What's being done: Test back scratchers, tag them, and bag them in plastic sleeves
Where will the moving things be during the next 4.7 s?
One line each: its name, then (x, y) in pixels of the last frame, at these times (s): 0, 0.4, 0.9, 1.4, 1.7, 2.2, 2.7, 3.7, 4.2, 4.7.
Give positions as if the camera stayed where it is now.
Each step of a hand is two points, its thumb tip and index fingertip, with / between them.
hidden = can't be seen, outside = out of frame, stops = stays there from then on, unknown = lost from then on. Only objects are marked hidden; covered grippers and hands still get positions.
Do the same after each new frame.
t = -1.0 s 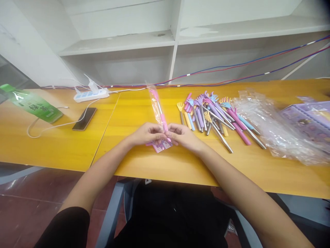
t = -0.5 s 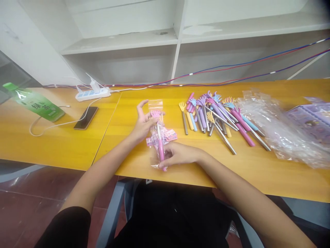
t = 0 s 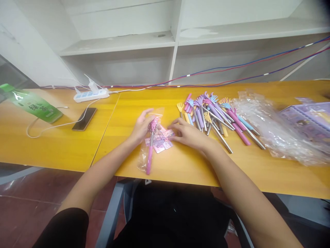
pink back scratcher in clear plastic sleeve: (151, 145) (152, 150) (152, 153) (149, 157) (149, 157) (149, 157) (149, 156) (151, 157) stops
small pink paper tag: hidden (171, 131) (170, 131) (170, 120) (170, 119) (169, 121) (166, 128) (168, 129) (169, 128) (170, 132)
left hand: (157, 116)/(154, 109) (160, 123)/(156, 106) (159, 117)/(157, 118) (163, 120)/(163, 125) (164, 121)/(166, 123) (164, 121)/(168, 125) (163, 121)/(166, 126) (167, 123)/(168, 122) (170, 129)/(172, 122) (170, 130)/(172, 128)
right hand: (170, 137)/(168, 129) (171, 136)/(169, 129) (174, 130)/(174, 130) (172, 125)/(174, 121) (174, 122)/(177, 121) (173, 121)/(176, 122) (170, 126)/(172, 127) (172, 123)/(172, 120) (174, 121)/(175, 117) (174, 121)/(175, 118)

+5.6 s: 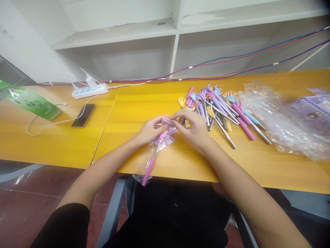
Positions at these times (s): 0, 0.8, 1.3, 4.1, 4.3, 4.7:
left hand: (171, 126)/(172, 122) (169, 121)/(168, 123) (168, 122)/(167, 124) (162, 129)/(166, 132) (160, 128)/(165, 130) (163, 129)/(167, 132)
right hand: (173, 121)/(172, 121) (168, 128)/(168, 121) (165, 124)/(172, 134) (276, 88)/(266, 86) (213, 100)/(207, 99) (190, 118)/(184, 118)

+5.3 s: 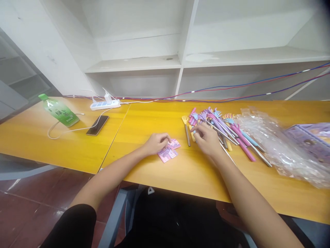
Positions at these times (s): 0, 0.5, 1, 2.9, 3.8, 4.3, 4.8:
white charging cable: (65, 133) (65, 133) (65, 133) hidden (130, 149) (135, 155) (109, 165)
right hand: (197, 132)/(191, 133) (197, 132)/(192, 132) (197, 133)/(192, 133) (190, 136)/(186, 136) (181, 133)/(178, 124) (206, 121)/(201, 122) (178, 141)/(172, 139)

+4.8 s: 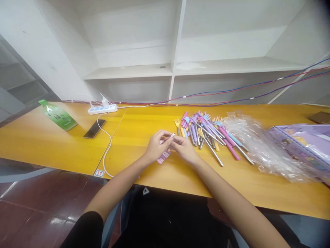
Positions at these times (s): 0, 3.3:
right hand: (168, 142)/(163, 141) (166, 145)/(165, 148)

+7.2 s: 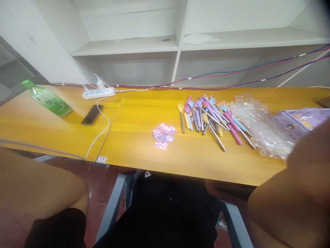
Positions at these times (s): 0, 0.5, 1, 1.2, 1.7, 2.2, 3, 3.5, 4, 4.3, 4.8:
smartphone: (92, 114) (94, 112) (88, 112) (84, 109) (89, 108) (89, 108) stops

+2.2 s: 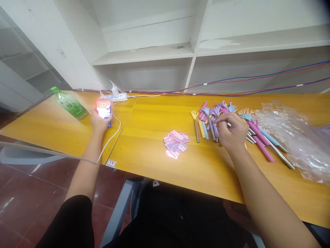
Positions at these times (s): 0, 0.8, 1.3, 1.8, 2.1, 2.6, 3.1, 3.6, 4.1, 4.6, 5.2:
left hand: (112, 115)/(98, 110) (112, 115)/(98, 109) (112, 115)/(99, 109) (110, 115)/(99, 109) (105, 115)/(99, 109) (109, 116)/(100, 107) (108, 116)/(100, 107) (108, 116)/(100, 107) (114, 116)/(100, 107) stops

